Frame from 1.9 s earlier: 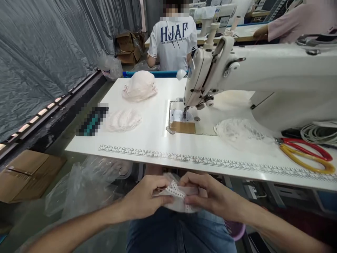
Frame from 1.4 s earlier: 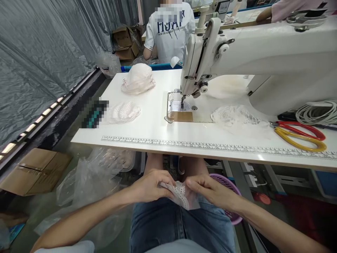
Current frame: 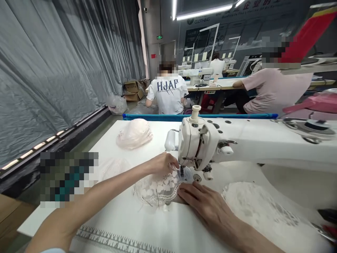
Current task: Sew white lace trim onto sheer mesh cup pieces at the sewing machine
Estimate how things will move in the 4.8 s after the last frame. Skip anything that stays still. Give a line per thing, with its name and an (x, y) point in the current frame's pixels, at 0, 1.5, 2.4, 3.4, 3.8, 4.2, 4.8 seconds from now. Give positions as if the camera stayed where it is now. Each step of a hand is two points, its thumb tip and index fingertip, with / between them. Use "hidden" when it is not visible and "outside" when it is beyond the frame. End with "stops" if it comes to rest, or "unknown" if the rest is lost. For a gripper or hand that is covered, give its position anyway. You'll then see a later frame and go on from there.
white lace and mesh cup piece: (158, 188) (156, 171) (160, 165) (162, 160) (157, 174) (189, 229) outside
white lace and mesh cup piece: (261, 209) (261, 209) (261, 209) (261, 209) (261, 209) (296, 236) outside
left hand: (170, 169)/(178, 170) (180, 181)/(179, 179) (179, 179)/(184, 183) (175, 171)/(181, 174) (167, 197)/(176, 186) outside (220, 251)/(229, 236)
right hand: (191, 197)/(178, 194) (195, 196)/(183, 195) (193, 194)/(184, 192) (189, 194)/(183, 188) outside (277, 228)/(268, 225) outside/(267, 241)

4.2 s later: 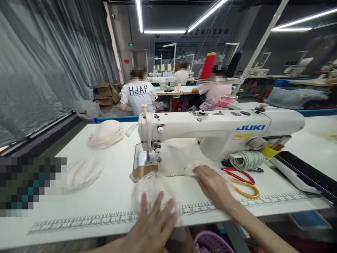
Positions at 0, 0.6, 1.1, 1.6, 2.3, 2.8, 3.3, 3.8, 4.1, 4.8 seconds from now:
white lace and mesh cup piece: (153, 195) (180, 189) (193, 188) (183, 185) (187, 184) (185, 180) (184, 178) (173, 175) stops
white lace and mesh cup piece: (208, 177) (201, 199) (211, 197) (199, 191) (206, 189) (212, 190) (212, 180) (184, 219) (148, 240) (154, 219)
left hand: (167, 246)/(176, 215) (164, 192)/(171, 184) (189, 175)/(189, 168) (184, 161)/(186, 159) (179, 165)/(183, 160) (180, 183)/(185, 176) (181, 179)/(185, 177) (168, 226)/(174, 202) outside/(138, 240) (134, 207)/(138, 209)
right hand: (196, 173)/(195, 175) (196, 191)/(189, 179) (231, 181)/(231, 177) (186, 183)/(189, 177) (199, 166)/(197, 164) (229, 174)/(224, 175) (224, 166)/(225, 174) (180, 204)/(172, 203) (160, 224)/(146, 223) (153, 196)/(145, 194)

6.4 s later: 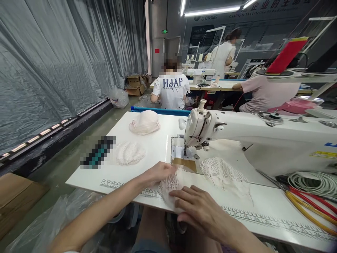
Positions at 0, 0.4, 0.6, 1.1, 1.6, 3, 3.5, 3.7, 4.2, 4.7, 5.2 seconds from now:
white lace and mesh cup piece: (224, 176) (232, 169) (242, 177) stops
white lace and mesh cup piece: (176, 190) (191, 195) (190, 193) (187, 189) (186, 193) (188, 172) (189, 165) (191, 161) stops
left hand: (182, 168)/(173, 176) (186, 177)/(186, 178) (188, 178)/(194, 176) (191, 169)/(188, 172) (190, 185)/(187, 186) (185, 166)/(187, 164) (185, 161)/(185, 161) (194, 181)/(187, 172) (186, 163)/(188, 165) (186, 167)/(187, 172) (185, 168)/(188, 174)
right hand: (176, 212)/(176, 210) (221, 182)/(219, 178) (191, 192)/(190, 164) (191, 170)/(197, 177) (192, 174)/(199, 186) (191, 167)/(188, 163) (194, 167)/(189, 161) (192, 188)/(190, 170) (199, 166)/(193, 166) (199, 173)/(193, 175) (198, 177)/(193, 178)

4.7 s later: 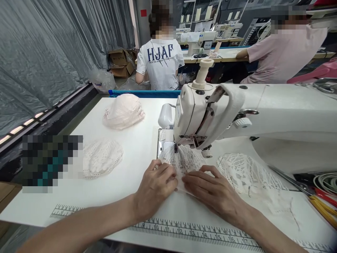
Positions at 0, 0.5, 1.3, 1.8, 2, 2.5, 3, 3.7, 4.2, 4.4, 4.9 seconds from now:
white lace and mesh cup piece: (182, 166) (182, 165) (180, 158) (175, 148) (173, 147) (174, 149) (172, 145) (148, 181) (148, 197) (148, 194) (150, 192)
left hand: (175, 176)/(177, 182) (174, 179)/(178, 185) (177, 173)/(179, 173) (174, 155)/(176, 156) (174, 155)/(176, 156) (171, 160)/(175, 162) (171, 154)/(173, 154) (139, 211)/(144, 216) (170, 171)/(180, 166) (170, 169)/(170, 167) (166, 165)/(172, 159)
right hand: (193, 186)/(185, 188) (192, 191)/(185, 191) (186, 194)/(180, 168) (182, 168)/(181, 153) (183, 175)/(179, 155) (182, 180)/(180, 164) (184, 169)/(181, 156) (182, 185)/(174, 187) (187, 189)/(175, 188) (188, 183)/(176, 184) (186, 181)/(178, 183)

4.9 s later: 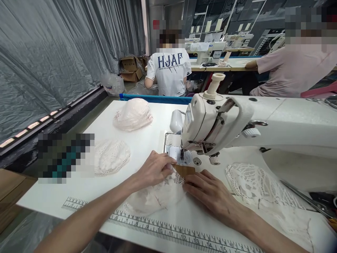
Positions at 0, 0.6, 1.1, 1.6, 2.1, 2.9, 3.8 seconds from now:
white lace and mesh cup piece: (155, 195) (156, 192) (163, 180) (162, 152) (162, 150) (161, 144) (149, 160)
left hand: (171, 169)/(178, 163) (170, 162)/(174, 153) (171, 168)/(173, 170) (170, 150)/(171, 157) (181, 170)/(185, 171) (176, 165)/(182, 166) (149, 179)/(148, 182)
right hand: (192, 187)/(184, 188) (190, 187)/(184, 189) (189, 184)/(183, 184) (187, 180)/(184, 169) (191, 182)/(186, 174) (187, 180)/(183, 171) (150, 179)/(153, 181)

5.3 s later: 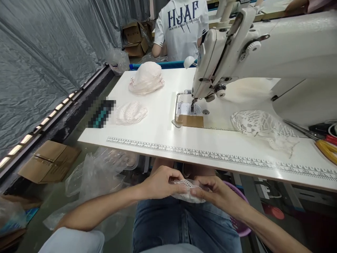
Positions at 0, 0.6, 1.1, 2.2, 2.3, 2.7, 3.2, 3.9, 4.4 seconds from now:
white lace and mesh cup piece: (188, 190) (184, 186) (184, 187) (185, 191) (185, 191) (181, 190) (183, 192) (181, 194) (177, 189)
left hand: (189, 192)/(184, 191) (184, 185)/(178, 185) (184, 190)/(178, 187) (192, 201)/(183, 196) (194, 199)/(185, 195) (182, 195)/(179, 192) (177, 198)/(176, 194) (176, 199)/(174, 195) (177, 198)/(178, 190)
right hand: (190, 193)/(197, 198) (193, 195)/(194, 198) (191, 199)/(199, 196) (186, 197)/(198, 201) (187, 197)/(200, 200) (197, 201)/(194, 200) (197, 203)/(193, 202) (189, 207)/(192, 207) (179, 195)/(181, 200)

